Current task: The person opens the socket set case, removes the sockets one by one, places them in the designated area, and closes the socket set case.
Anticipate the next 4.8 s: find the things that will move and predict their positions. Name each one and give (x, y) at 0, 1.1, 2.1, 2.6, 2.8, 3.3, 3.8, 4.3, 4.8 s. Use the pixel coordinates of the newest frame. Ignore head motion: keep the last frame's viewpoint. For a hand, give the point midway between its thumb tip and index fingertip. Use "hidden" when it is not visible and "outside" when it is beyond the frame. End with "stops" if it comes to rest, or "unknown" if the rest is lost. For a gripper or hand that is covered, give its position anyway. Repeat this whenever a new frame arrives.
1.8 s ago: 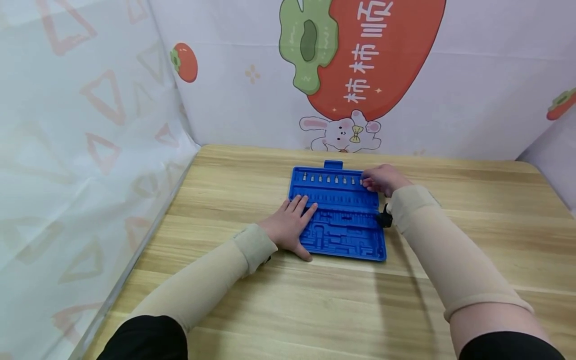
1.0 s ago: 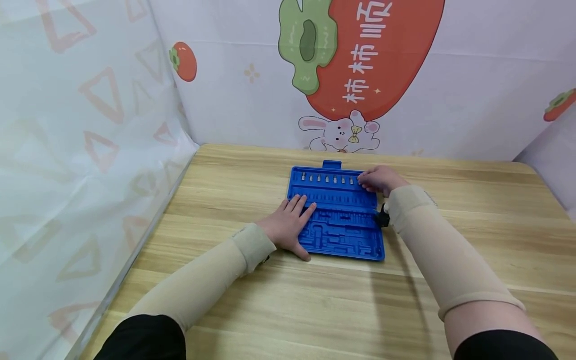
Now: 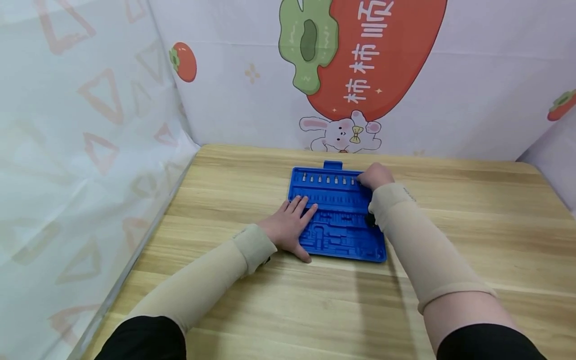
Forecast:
small silver bit socket: hidden (361, 182) (367, 173) (387, 177) (398, 181) (402, 192) (402, 194) (400, 194) (396, 193)
right hand: (364, 180) (365, 175) (371, 164) (390, 169) (399, 173) (403, 185) (402, 188) stops

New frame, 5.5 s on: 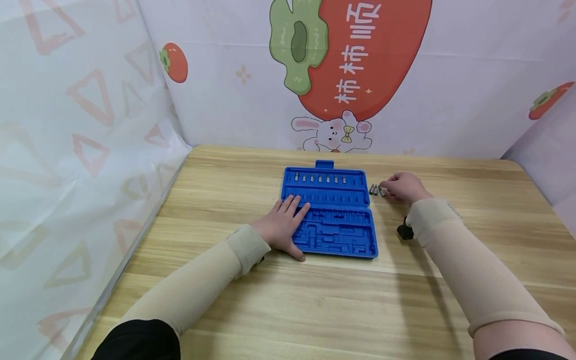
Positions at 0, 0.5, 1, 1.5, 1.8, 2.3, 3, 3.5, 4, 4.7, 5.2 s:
right hand: (385, 188) (379, 190) (379, 191) (385, 186) (387, 188) (381, 189) (381, 189) (385, 182) (381, 187) (382, 179) (360, 165)

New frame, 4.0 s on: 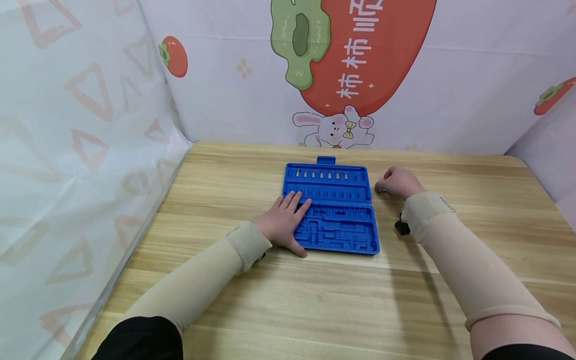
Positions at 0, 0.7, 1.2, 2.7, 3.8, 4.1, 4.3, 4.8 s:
small silver bit socket: (347, 176) (347, 176) (347, 176) (346, 177) (348, 176) (348, 175) (351, 169) (365, 166)
right hand: (383, 183) (384, 175) (362, 161) (346, 168) (347, 174) (348, 173) (351, 167) (368, 159)

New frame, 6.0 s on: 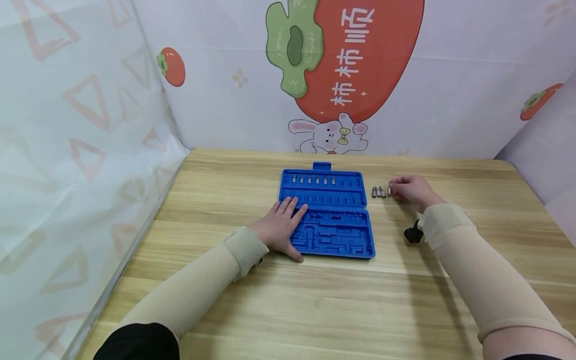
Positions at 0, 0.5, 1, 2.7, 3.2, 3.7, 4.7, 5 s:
right hand: (391, 185) (389, 187) (388, 188) (387, 180) (357, 166) (333, 172) stops

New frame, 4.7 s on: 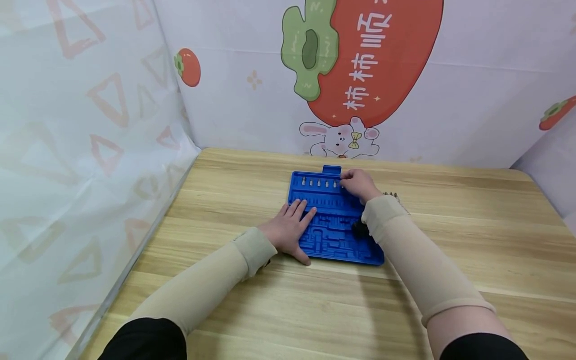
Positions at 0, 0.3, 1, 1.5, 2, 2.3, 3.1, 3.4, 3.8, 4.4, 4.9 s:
small silver bit socket: (343, 185) (343, 185) (344, 185) (347, 186) (360, 180) (376, 174) (400, 182) (407, 190) (405, 197) stops
right hand: (342, 180) (342, 179) (344, 182) (346, 183) (362, 173) (377, 171) (401, 176) (408, 183) (406, 191) stops

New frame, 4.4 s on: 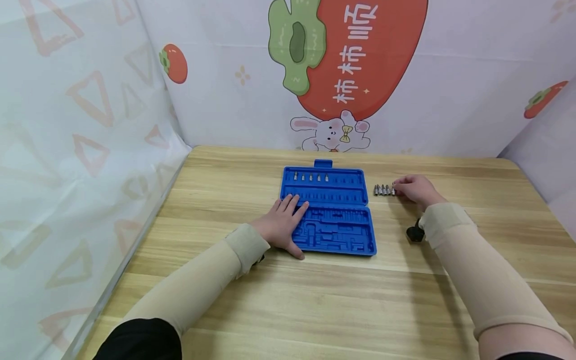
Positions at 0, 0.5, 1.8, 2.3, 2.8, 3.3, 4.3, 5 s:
right hand: (395, 186) (395, 186) (394, 187) (404, 169) (370, 155) (340, 157) (326, 173) (326, 175)

